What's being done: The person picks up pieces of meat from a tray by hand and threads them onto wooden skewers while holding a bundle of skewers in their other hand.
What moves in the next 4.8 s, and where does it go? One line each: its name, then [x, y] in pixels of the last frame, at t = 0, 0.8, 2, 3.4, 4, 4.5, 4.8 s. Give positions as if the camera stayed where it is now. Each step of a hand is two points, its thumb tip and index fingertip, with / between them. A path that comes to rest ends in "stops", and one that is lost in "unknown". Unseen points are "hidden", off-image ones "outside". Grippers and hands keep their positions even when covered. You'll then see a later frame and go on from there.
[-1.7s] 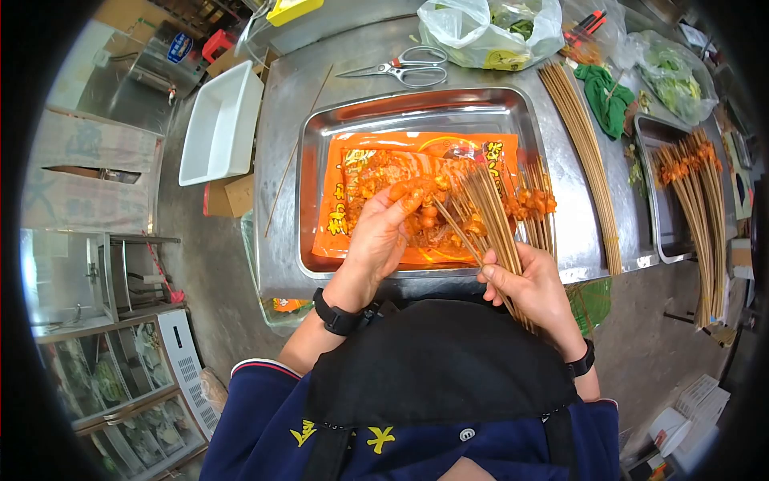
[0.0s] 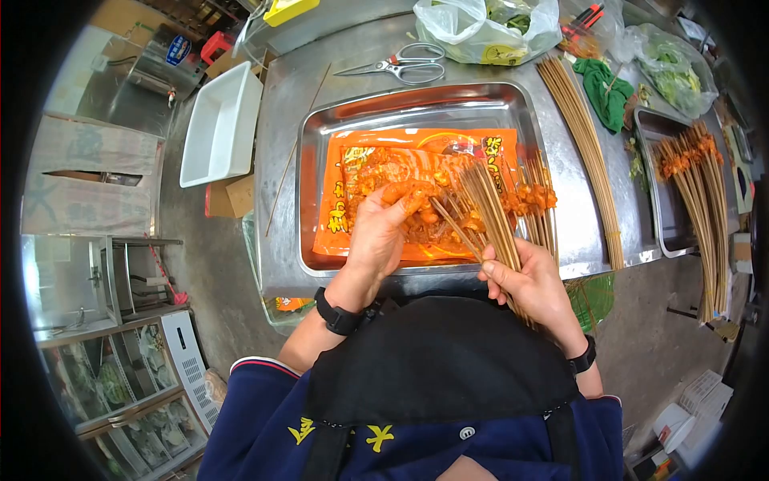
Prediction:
orange marinated meat piece: [429, 186] [431, 183] [434, 185] [465, 218] [465, 218] [447, 197] [454, 209]
left hand: [417, 191]/[425, 179] [420, 188]/[426, 176] [418, 192]/[429, 178] [446, 210]/[454, 204] [457, 216]/[466, 209] [450, 193]/[455, 194] [457, 207]/[464, 211]

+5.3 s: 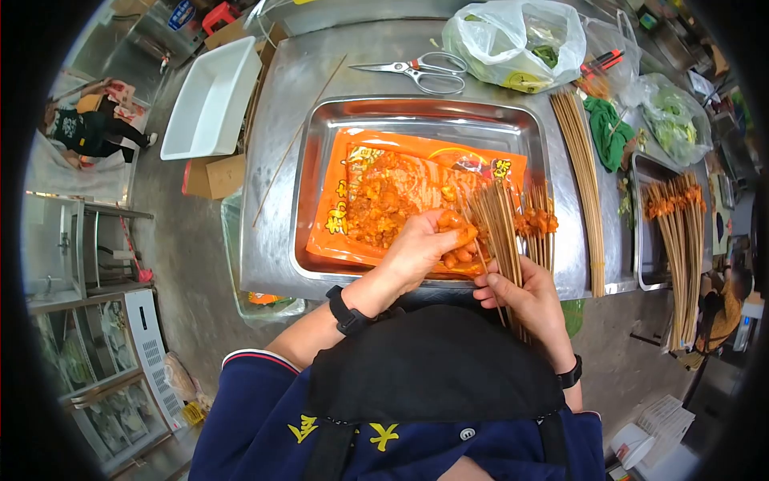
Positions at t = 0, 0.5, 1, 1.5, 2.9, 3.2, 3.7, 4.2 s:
bundle of wooden skewers: [505, 253] [508, 253] [519, 255] [511, 252] [491, 248] [494, 243] [510, 237] [509, 240]
orange marinated meat piece: hidden hidden hidden [391, 200] [427, 206] [442, 217] [467, 222] [474, 226]
left hand: [469, 229]/[472, 231] [470, 231]/[478, 231] [387, 205]/[392, 193] [393, 215]/[393, 201] [422, 197]/[433, 192] [440, 210]/[450, 208] [446, 207]/[456, 210] [470, 220]/[477, 226]
right hand: [495, 274]/[488, 264] [495, 272]/[488, 265] [508, 271]/[508, 268] [502, 275]/[500, 270] [485, 280]/[483, 277] [487, 277]/[486, 273] [497, 266]/[496, 261] [502, 271]/[502, 263]

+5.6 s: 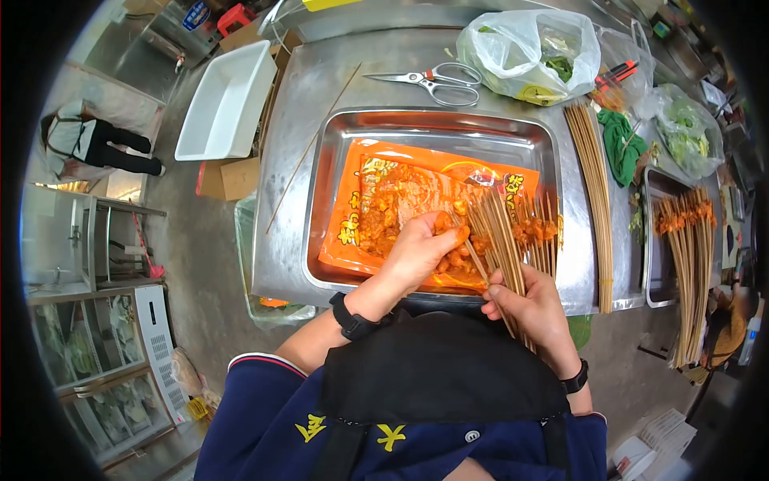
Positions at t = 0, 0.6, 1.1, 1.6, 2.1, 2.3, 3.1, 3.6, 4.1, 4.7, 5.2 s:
orange marinated meat piece: hidden hidden hidden [391, 223] [423, 205] [430, 210] [436, 213] [445, 216] [446, 218] [452, 226] [457, 226]
left hand: [461, 229]/[465, 231] [384, 233]/[381, 216] [399, 214]/[410, 202] [391, 241]/[390, 226] [413, 201]/[426, 198] [418, 204]/[430, 193] [428, 208]/[440, 200] [438, 216]/[446, 205] [435, 211]/[443, 203] [425, 202]/[444, 201] [440, 219]/[451, 212]

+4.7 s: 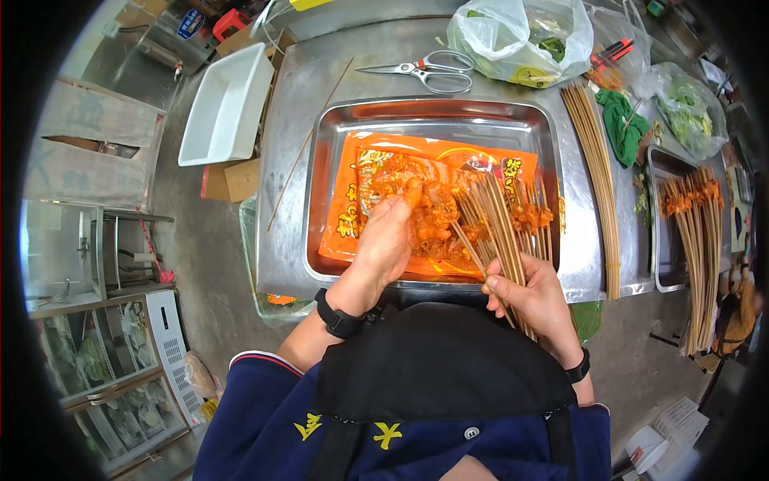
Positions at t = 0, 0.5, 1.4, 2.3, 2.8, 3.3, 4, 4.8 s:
orange marinated meat piece: [446, 212] [451, 212] [481, 217] [484, 228] hidden hidden hidden hidden
left hand: [417, 189]/[437, 187] [433, 206]/[445, 198] [476, 210]/[479, 209] [484, 222]/[488, 228] [437, 222]/[444, 215] [392, 251]/[388, 242] [402, 256]/[404, 245] [384, 256]/[379, 240]

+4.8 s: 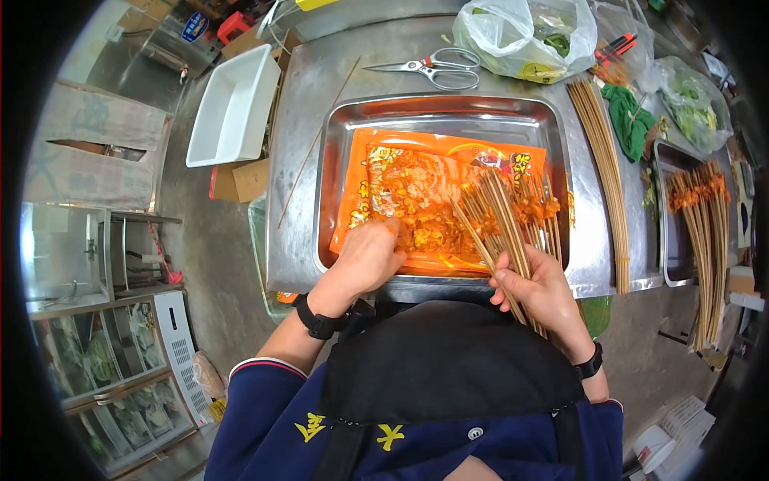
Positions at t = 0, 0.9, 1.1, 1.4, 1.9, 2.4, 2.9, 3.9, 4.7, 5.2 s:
orange marinated meat piece: [400, 230] [443, 193] [447, 196] [446, 191] [448, 189] [450, 193] [453, 200] [448, 181] [458, 192] [458, 196]
left hand: [396, 251]/[390, 235] [431, 194]/[447, 187] [432, 192]/[448, 187] [432, 192]/[446, 185] [431, 189]/[440, 177] [437, 193]/[447, 186] [444, 199]/[456, 192] [443, 185]/[448, 170] [444, 190]/[456, 179] [448, 198]/[457, 190]

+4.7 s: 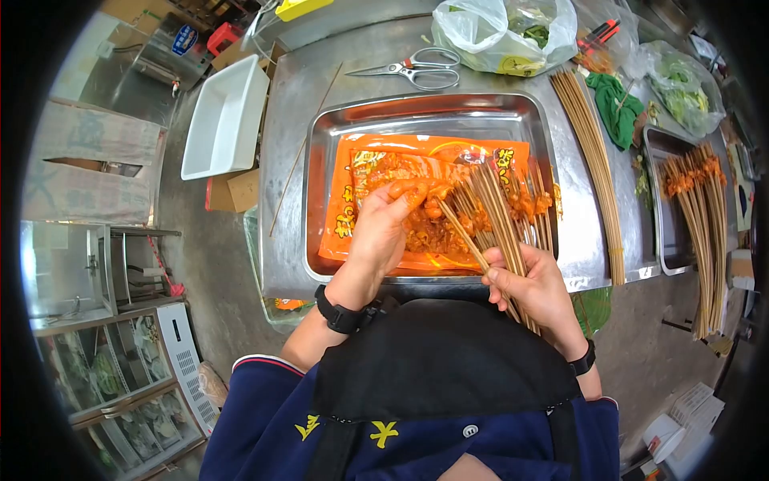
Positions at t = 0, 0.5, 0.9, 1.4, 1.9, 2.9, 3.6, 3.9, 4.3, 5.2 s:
left hand: [421, 190]/[433, 178] [425, 198]/[435, 189] [415, 185]/[435, 180] [420, 191]/[432, 181] [418, 189]/[428, 172] [422, 181]/[433, 172] [420, 184]/[430, 181] [419, 185]/[430, 182] [424, 190]/[432, 186] [439, 202]/[453, 194]

